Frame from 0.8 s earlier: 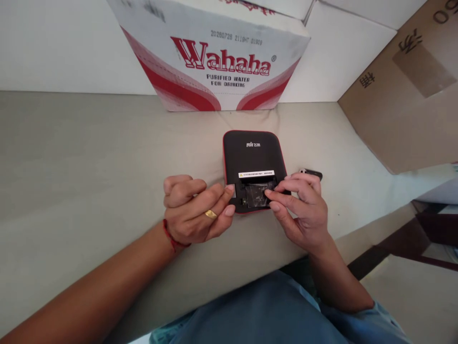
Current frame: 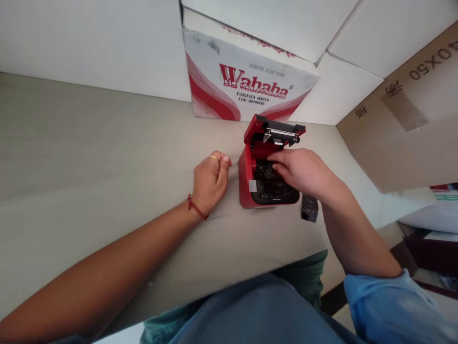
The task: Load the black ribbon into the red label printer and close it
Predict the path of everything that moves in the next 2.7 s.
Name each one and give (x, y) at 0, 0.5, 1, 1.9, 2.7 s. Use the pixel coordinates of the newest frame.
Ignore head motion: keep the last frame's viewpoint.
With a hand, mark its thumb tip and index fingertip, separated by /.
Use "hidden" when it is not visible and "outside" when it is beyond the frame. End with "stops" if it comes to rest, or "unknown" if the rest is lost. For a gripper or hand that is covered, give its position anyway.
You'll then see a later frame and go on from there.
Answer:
black ribbon roll: (269, 173) (294, 169) (286, 218) stops
black ribbon roll: (309, 206) (309, 206) (310, 203) (305, 190) (263, 172)
left hand: (228, 153)/(227, 170) (216, 143)/(228, 152) (223, 153)/(228, 157) (221, 169)/(228, 172) (219, 166)/(228, 169)
right hand: (278, 165)/(268, 164) (295, 181)/(288, 169) (297, 189)/(292, 183) (309, 192)/(298, 177) (282, 200)/(267, 193)

